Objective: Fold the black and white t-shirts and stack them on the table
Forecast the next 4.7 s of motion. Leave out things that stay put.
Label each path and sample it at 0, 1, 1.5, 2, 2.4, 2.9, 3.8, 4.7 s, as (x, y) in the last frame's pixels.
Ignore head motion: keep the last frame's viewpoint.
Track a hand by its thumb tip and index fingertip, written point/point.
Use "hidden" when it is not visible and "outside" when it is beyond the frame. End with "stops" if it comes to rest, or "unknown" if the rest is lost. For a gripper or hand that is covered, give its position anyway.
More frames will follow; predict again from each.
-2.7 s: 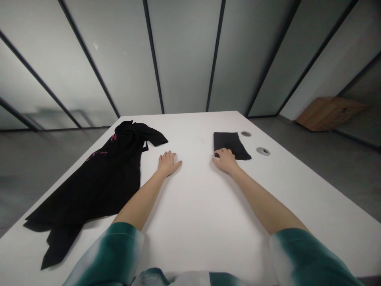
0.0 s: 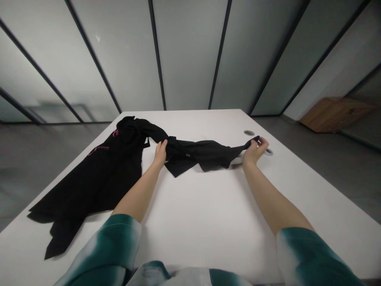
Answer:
black t-shirt with white Nike logo: (202, 154) (188, 155) (154, 163) (126, 169) (122, 160) stops
left hand: (165, 141)/(167, 142) (178, 143)/(179, 140) unknown
right hand: (252, 141)/(252, 138) (218, 139)/(207, 145) (222, 145)/(221, 151) (222, 146)/(220, 152) (220, 151)/(217, 154) (212, 157)/(210, 152) unknown

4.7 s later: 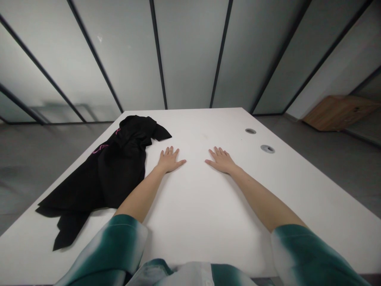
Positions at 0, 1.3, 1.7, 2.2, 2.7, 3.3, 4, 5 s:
black t-shirt with white Nike logo: (125, 158) (125, 158) (125, 158) (125, 158) (125, 158) (125, 158) (125, 158) (128, 151)

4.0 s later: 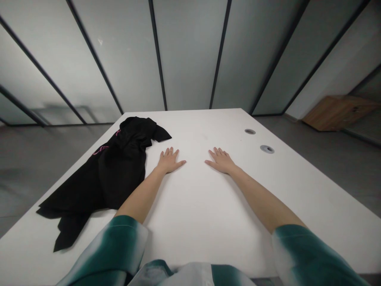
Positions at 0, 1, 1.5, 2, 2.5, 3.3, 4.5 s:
black t-shirt with white Nike logo: (126, 160) (128, 152) (183, 151) (186, 152) (188, 161) (194, 164) (192, 151)
left hand: (186, 161)/(177, 150) (144, 139)/(144, 139) (211, 148)/(212, 145) (162, 140)/(160, 137) (177, 153)/(173, 157) (184, 146)/(185, 145) (185, 154)/(185, 156)
right hand: (204, 161)/(209, 151) (212, 156)/(211, 156) (228, 146)/(225, 144) (214, 152)/(216, 147) (225, 153)/(224, 149) (233, 146)/(230, 146) (205, 156)/(205, 159)

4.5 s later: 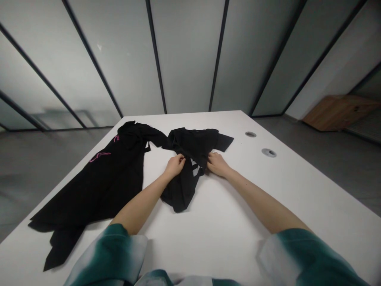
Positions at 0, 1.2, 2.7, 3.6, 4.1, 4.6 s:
black t-shirt with white Nike logo: (192, 156) (200, 151) (201, 161) (202, 168) (204, 169) (204, 171)
left hand: (185, 160)/(185, 161) (169, 150)/(167, 151) (181, 163)/(181, 161) (182, 166)/(177, 155) (183, 166)/(178, 156) (179, 158)/(175, 155)
right hand: (205, 161)/(205, 164) (232, 145)/(233, 141) (217, 158)/(217, 153) (230, 148)/(235, 146) (234, 146)/(235, 145) (242, 145)/(253, 145)

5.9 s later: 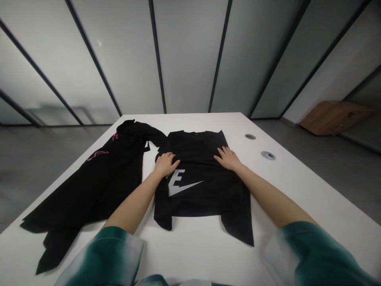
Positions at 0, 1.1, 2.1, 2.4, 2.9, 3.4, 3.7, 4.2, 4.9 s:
black t-shirt with white Nike logo: (200, 172) (203, 171) (201, 171) (201, 171) (201, 171) (202, 172) (199, 164) stops
left hand: (179, 160)/(176, 156) (167, 151)/(166, 148) (159, 143)/(153, 141) (154, 137)/(153, 135) (177, 139)/(178, 138) (181, 158)/(174, 150) (180, 150)/(175, 145) (161, 163)/(166, 155) (179, 166)/(175, 154)
right hand: (214, 156)/(218, 148) (221, 153)/(222, 148) (221, 154)/(223, 150) (221, 155)/(222, 150) (222, 153)/(223, 149) (215, 159)/(218, 151) (214, 150)/(217, 146) (222, 157)/(223, 152) (224, 157)/(222, 153)

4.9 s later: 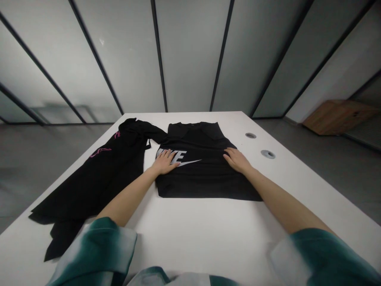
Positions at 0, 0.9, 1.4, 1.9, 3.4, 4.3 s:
black t-shirt with white Nike logo: (199, 160) (198, 161) (197, 161) (197, 162) (197, 168) (196, 167)
left hand: (179, 163)/(175, 152) (170, 161)/(169, 155) (162, 158)/(158, 156) (160, 177)/(159, 177) (158, 155)/(156, 157) unknown
right hand: (223, 154)/(222, 151) (227, 162)/(227, 160) (231, 160)/(238, 159) (238, 176)/(235, 175) (240, 158)/(240, 161) (232, 146)/(232, 140)

